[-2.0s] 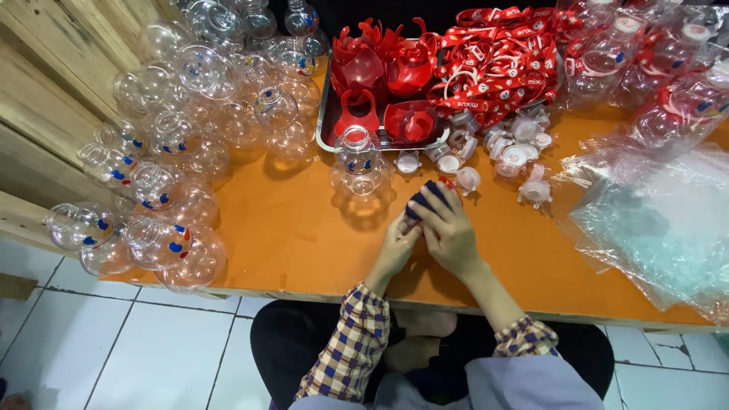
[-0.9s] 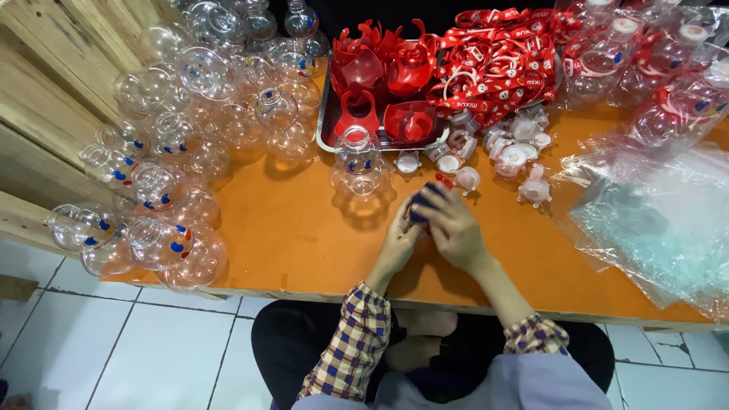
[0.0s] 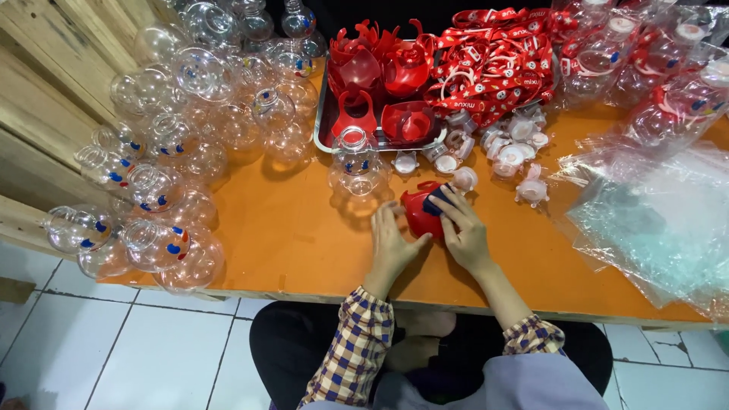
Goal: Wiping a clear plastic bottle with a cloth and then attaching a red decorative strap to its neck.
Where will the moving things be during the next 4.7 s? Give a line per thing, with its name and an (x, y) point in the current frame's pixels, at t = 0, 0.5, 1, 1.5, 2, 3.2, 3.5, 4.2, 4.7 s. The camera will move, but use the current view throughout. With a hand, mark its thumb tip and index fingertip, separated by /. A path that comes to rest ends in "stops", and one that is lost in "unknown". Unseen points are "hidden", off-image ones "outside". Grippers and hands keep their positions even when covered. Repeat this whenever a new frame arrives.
dark blue cloth: (436, 202) (421, 214) (434, 211) (441, 201) (479, 197) (446, 209) (438, 227) (456, 206) (437, 220)
red plastic cape piece: (425, 212) (437, 212) (432, 229) (450, 237) (447, 225) (435, 226) (432, 215) (433, 224) (427, 221)
left hand: (431, 237)/(404, 211) (423, 242)/(414, 203) (440, 256)/(422, 212) (448, 266)/(442, 218) (451, 259)/(427, 209) (443, 254)/(422, 210) (432, 245)/(410, 208) (437, 253)/(411, 208) (435, 251)/(410, 209)
right hand: (444, 214)/(429, 199) (421, 230)/(407, 220) (435, 227)/(419, 214) (443, 195)/(430, 194) (481, 184)/(473, 176) (459, 216)/(445, 200) (437, 247)/(424, 229) (467, 219)/(455, 195) (453, 233)/(434, 210)

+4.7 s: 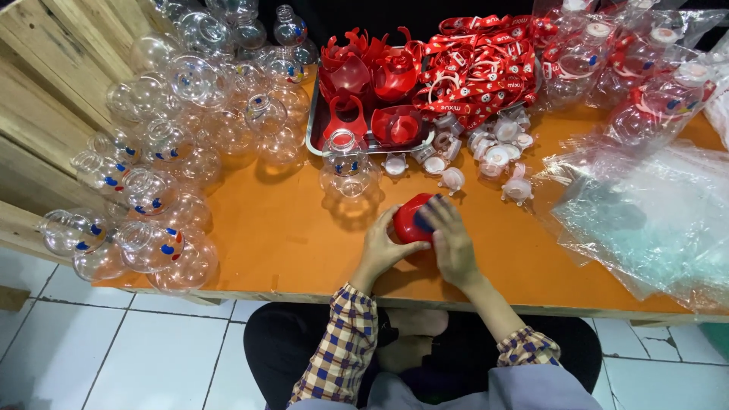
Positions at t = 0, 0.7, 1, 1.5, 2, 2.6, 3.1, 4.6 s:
dark blue cloth: (424, 218) (443, 208) (416, 230) (415, 228) (430, 209) (435, 205) (430, 217) (418, 219)
red plastic cape piece: (416, 220) (421, 221) (421, 216) (431, 219) (418, 230) (428, 237) (404, 213) (405, 222)
left hand: (423, 248)/(399, 208) (425, 251)/(402, 208) (421, 253)/(406, 209) (419, 250)/(411, 211) (427, 256)/(415, 212) (433, 264)/(425, 215) (410, 240)/(392, 198) (423, 250)/(397, 203)
right hand: (439, 230)/(421, 208) (446, 228)/(444, 196) (415, 256)/(405, 226) (401, 265)/(393, 236) (431, 227)/(427, 200) (449, 207)/(429, 199) (414, 246)/(406, 223) (415, 238)/(408, 218)

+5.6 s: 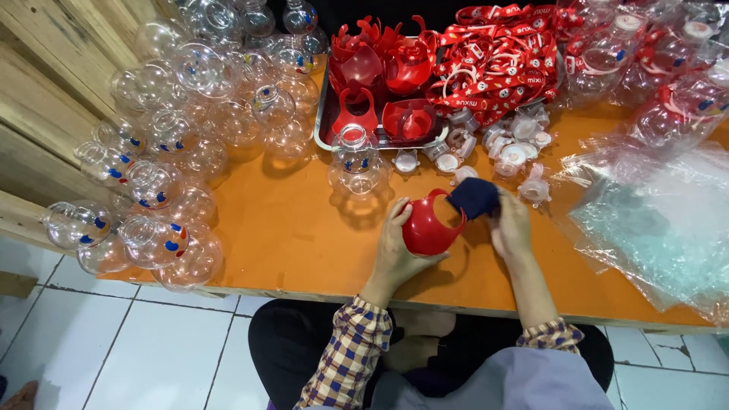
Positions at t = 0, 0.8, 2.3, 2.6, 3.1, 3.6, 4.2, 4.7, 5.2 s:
dark blue cloth: (474, 198) (489, 198) (494, 194) stops
red plastic cape piece: (429, 225) (425, 223) (453, 183) (453, 185) (464, 143) (413, 158) (406, 173) stops
clear snowman bottle: (358, 163) (358, 163) (357, 162) (393, 188) (410, 207) (410, 206) (418, 208) stops
left hand: (450, 253)/(412, 205) (446, 251)/(403, 201) (375, 189)/(324, 146) (408, 214)/(376, 179) (421, 235)/(390, 185) (422, 231)/(373, 174) (429, 235)/(382, 172) (429, 236)/(404, 184) (434, 234)/(406, 186)
right hand: (496, 188)/(489, 187) (474, 212)/(479, 186) (499, 178)/(457, 179) (501, 180)/(457, 178) (511, 149)/(492, 147) (440, 152)/(434, 139) (425, 168)/(422, 149) (429, 174)/(422, 152) (428, 178)/(426, 153)

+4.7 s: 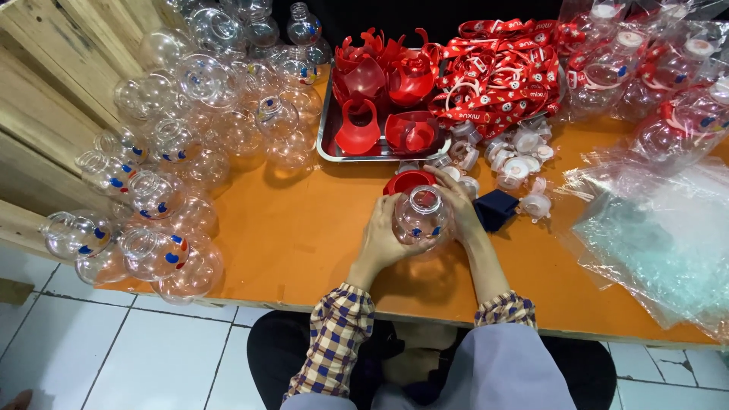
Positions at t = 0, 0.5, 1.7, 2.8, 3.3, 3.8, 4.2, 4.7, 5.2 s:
red plastic cape piece: (409, 183) (410, 183) (414, 186) (412, 188) (411, 188) (412, 189) (412, 189) (413, 191) (408, 209)
left hand: (433, 247)/(407, 195) (438, 246)/(409, 197) (433, 245)/(408, 201) (433, 245)/(401, 207) (433, 244)/(401, 211) stops
right hand: (432, 185)/(426, 163) (432, 189)/(430, 164) (434, 190)/(428, 169) (441, 195)/(429, 184) (439, 195)/(429, 182) (442, 194)/(431, 185) (444, 197)/(432, 187) (446, 198)/(433, 191) (441, 204)/(428, 197)

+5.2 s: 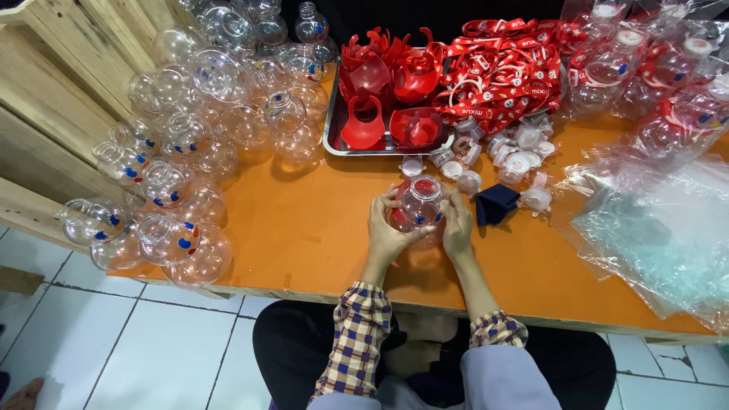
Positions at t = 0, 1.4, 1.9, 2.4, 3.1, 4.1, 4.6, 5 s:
white bottle cap: (468, 182) (465, 181) (464, 148) (425, 179) (427, 178) (427, 183) stops
left hand: (433, 232)/(399, 209) (438, 243)/(397, 191) (438, 242)/(399, 192) (440, 241)/(400, 191) (440, 243)/(400, 192) stops
right hand: (443, 201)/(430, 193) (461, 193)/(464, 166) (478, 142)/(467, 133) (426, 159)/(419, 159) (421, 195)/(415, 161) (420, 205)/(412, 166) (401, 190)/(440, 149) (408, 197)/(433, 173)

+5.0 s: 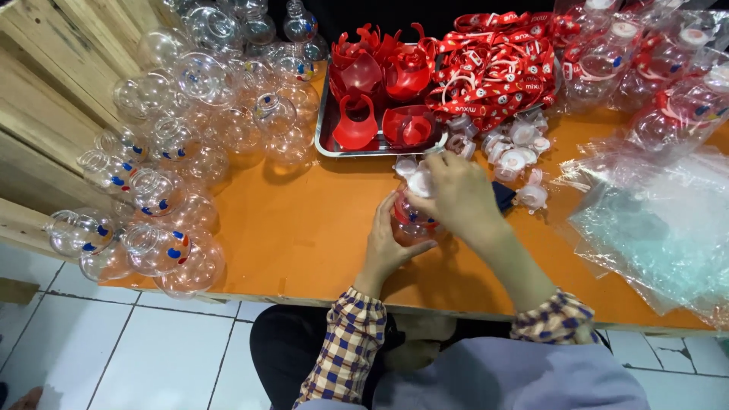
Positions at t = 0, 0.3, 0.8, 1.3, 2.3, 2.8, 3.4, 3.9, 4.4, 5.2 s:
white bottle cap: (420, 182) (420, 181) (413, 181) (416, 181) (424, 182) (423, 182) (433, 190) (431, 187) (434, 189) (483, 174)
left hand: (440, 246)/(399, 193) (440, 248)/(400, 194) (440, 253)/(398, 200) (436, 246)/(396, 200) (439, 248)/(396, 198) (438, 248)/(395, 199) (442, 251)/(402, 199) (441, 252)/(403, 199) (444, 252)/(405, 200) (422, 235)/(377, 195)
right hand: (404, 196)/(428, 171) (405, 179)/(432, 160) (404, 189)/(400, 170) (403, 192)/(410, 152) (412, 196)/(426, 160) (395, 202)/(428, 149) (437, 209)/(415, 198) (422, 219)/(422, 160) (442, 206)/(419, 181) (479, 184)/(482, 162)

